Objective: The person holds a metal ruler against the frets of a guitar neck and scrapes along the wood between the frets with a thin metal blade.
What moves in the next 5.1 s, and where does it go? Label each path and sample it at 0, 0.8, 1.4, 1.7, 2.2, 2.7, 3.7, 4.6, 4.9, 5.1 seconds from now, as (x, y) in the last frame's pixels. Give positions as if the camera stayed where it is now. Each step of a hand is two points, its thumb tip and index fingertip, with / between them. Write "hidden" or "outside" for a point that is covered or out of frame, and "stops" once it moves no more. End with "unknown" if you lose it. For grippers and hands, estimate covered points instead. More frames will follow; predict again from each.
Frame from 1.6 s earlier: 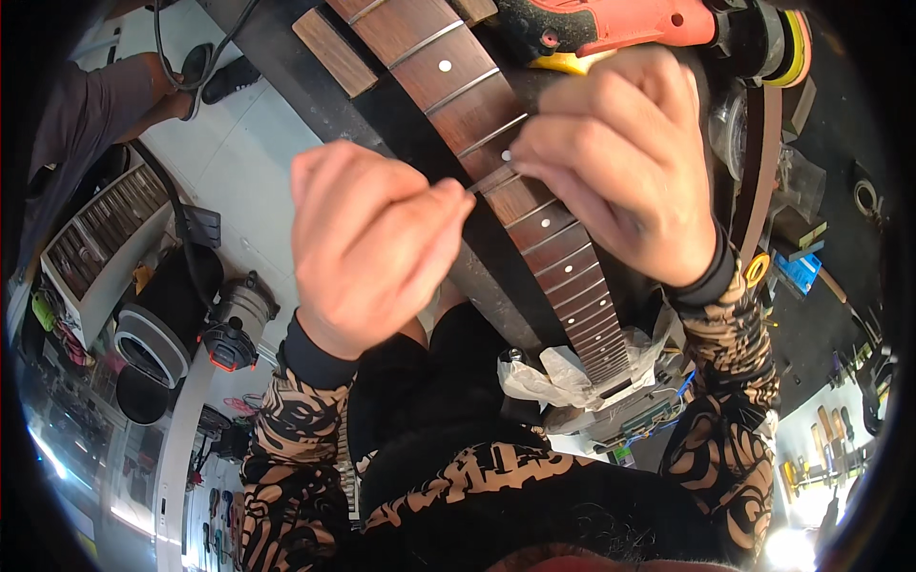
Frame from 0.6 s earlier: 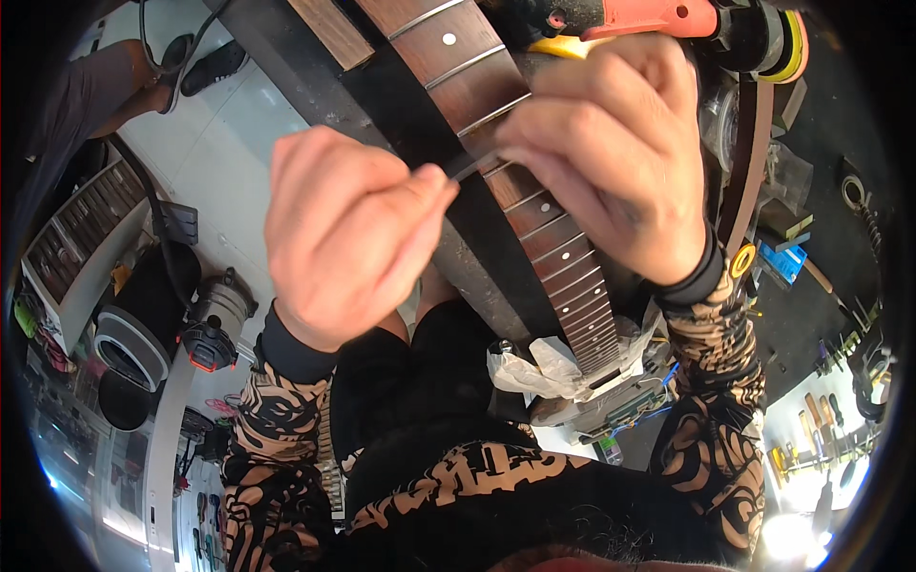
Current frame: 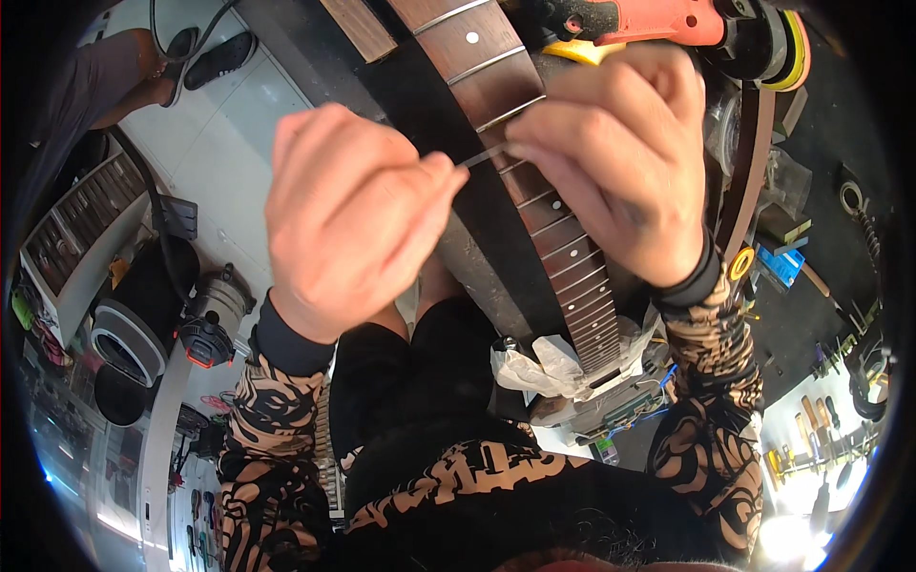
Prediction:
thin metal scraper blade: (484, 156) (486, 158) (339, 36) (373, 44) (382, 54) (556, 145) (512, 117) (528, 162) (513, 161) (485, 108)
left hand: (441, 186)/(452, 170) (445, 189)/(448, 179) (310, 115)/(289, 99) (336, 122)/(313, 105) (342, 116)/(324, 93) (483, 189)/(494, 161) (451, 147)/(479, 121) (464, 193)/(484, 176) (451, 179)/(465, 166) (437, 146)/(441, 129)
right hand: (537, 160)/(527, 128) (547, 157)/(529, 127) (661, 169)/(656, 153) (671, 194)/(658, 169) (664, 165)/(660, 143) (624, 163)/(640, 118) (559, 113)/(571, 84) (564, 158)/(572, 132) (553, 147)/(561, 121) (533, 105)/(538, 73)

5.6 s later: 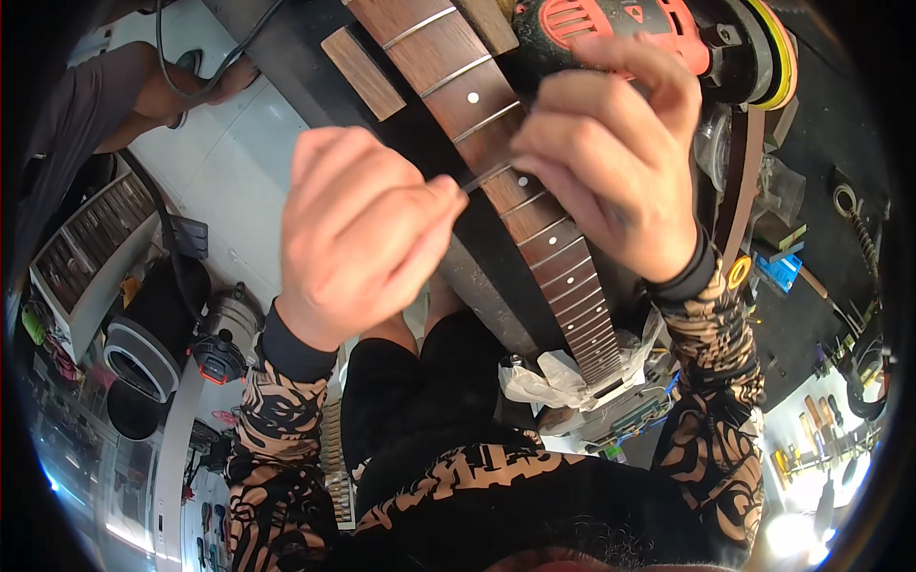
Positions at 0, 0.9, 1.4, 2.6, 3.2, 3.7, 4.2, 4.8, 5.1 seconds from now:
thin metal scraper blade: (488, 174) (287, 73) (370, 135) (556, 234) (568, 262) (565, 257) (558, 236) (558, 257) (562, 273)
left hand: (448, 202)/(439, 201) (290, 147)/(271, 142) (339, 193)/(333, 172) (524, 259)/(536, 263) (517, 271)/(543, 276) (517, 265)/(550, 268) (513, 251)/(541, 255) (511, 267)/(541, 269) (508, 277)/(538, 281)
right hand: (528, 153)/(525, 125) (675, 130)/(701, 109) (678, 287)/(664, 295) (616, 235)/(608, 202) (593, 248)/(607, 240) (592, 241)/(605, 230) (585, 221)/(600, 209) (583, 243)/(594, 233) (587, 259)/(598, 252)

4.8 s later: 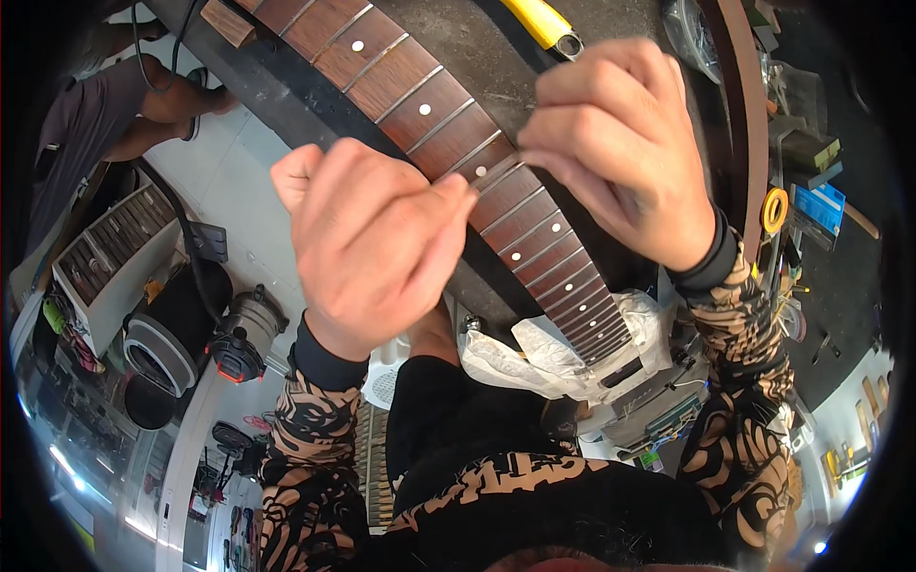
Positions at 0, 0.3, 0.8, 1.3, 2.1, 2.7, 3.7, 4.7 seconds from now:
thin metal scraper blade: (497, 173) (506, 193) (464, 151) (477, 182) (464, 173) (473, 190) (472, 192) (453, 191)
left hand: (447, 198)/(463, 181) (448, 212)/(463, 198) (432, 191)/(440, 176) (439, 223)/(441, 206) (426, 207)/(425, 190) (425, 219)/(428, 209) (434, 223)/(424, 209) (425, 222)/(415, 220)
right hand: (538, 161)/(534, 133) (545, 178)/(540, 152) (520, 151)/(507, 119) (525, 180)/(514, 153) (515, 162)/(499, 135) (526, 189)/(510, 164) (523, 184)/(507, 159) (505, 176)/(482, 153)

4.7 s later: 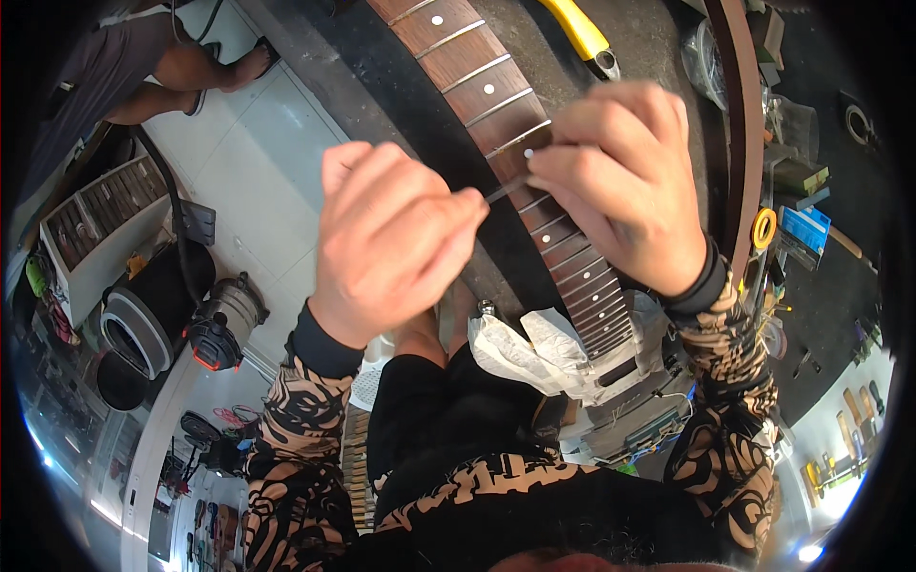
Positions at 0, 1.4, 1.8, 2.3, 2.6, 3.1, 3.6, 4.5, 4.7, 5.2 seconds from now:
thin metal scraper blade: (507, 189) (546, 181) (542, 171) (541, 164) (536, 155) (547, 189) (534, 170) (516, 166) (536, 202) (519, 178)
left hand: (470, 214)/(471, 210) (496, 198)/(515, 190) (494, 186)/(516, 184) (500, 183)/(515, 183) (495, 179)/(512, 171) (499, 208)/(519, 204) (486, 191)/(501, 194) (478, 192)/(494, 189) (486, 215)/(504, 212) (474, 195)/(486, 198)
right hand: (549, 183)/(543, 159) (579, 171)/(589, 149) (579, 164)/(585, 141) (573, 158)/(581, 135) (573, 152)/(577, 124) (583, 187)/(588, 163) (570, 165)/(572, 141) (560, 165)/(565, 144) (571, 194)/(574, 175) (561, 175)/(559, 152)

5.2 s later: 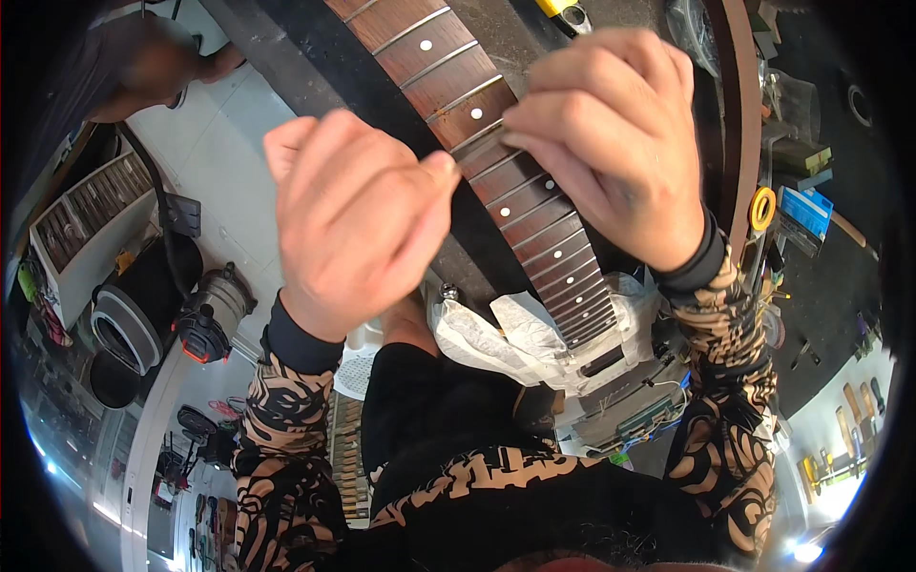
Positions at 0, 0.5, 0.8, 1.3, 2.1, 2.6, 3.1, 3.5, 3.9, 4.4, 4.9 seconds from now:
thin metal scraper blade: (479, 149) (487, 168) (491, 181) (228, 85) (396, 116) (477, 154) (467, 148) (492, 146) (529, 175) (510, 149) (530, 179)
left hand: (432, 169)/(438, 170) (443, 193)/(450, 193) (436, 195)/(444, 193) (216, 178)/(215, 174) (362, 173)/(348, 164) (431, 189)/(434, 180) (415, 172)/(422, 167) (433, 178)/(439, 172) (475, 197)/(492, 186) (470, 177)/(485, 170) (476, 193)/(493, 195)
right hand: (530, 145)/(522, 117) (534, 158)/(525, 130) (534, 170)/(523, 142) (554, 178)/(497, 137) (623, 118)/(622, 85) (531, 142)/(516, 109) (520, 136)/(514, 110) (549, 136)/(537, 83) (568, 166)/(566, 136) (550, 142)/(555, 116) (566, 172)/(570, 147)

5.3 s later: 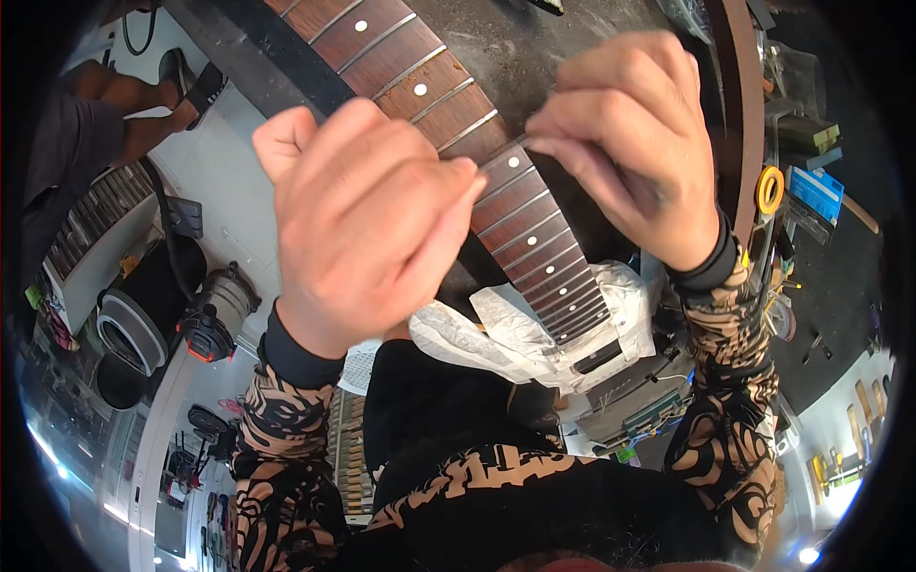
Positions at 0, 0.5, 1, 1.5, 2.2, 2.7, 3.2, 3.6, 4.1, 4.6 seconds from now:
thin metal scraper blade: (502, 153) (480, 132) (480, 147) (482, 176) (468, 164) (472, 183) (444, 161) (456, 192) (435, 160) (227, 101)
left hand: (453, 180)/(459, 179) (439, 164)/(443, 160) (428, 170)/(436, 170) (425, 191)/(432, 196) (419, 183)/(427, 179) (429, 210)/(434, 209) (412, 184)/(401, 188) (430, 217)/(419, 224) (406, 188)/(395, 193) (216, 163)/(241, 142)
right hand: (547, 143)/(546, 117) (533, 124)/(529, 98) (526, 140)/(519, 111) (531, 170)/(520, 145) (515, 151)/(502, 124) (522, 176)/(506, 152) (498, 155)/(479, 134) (505, 184)/(500, 177) (486, 152)/(466, 126) (686, 150)/(669, 114)

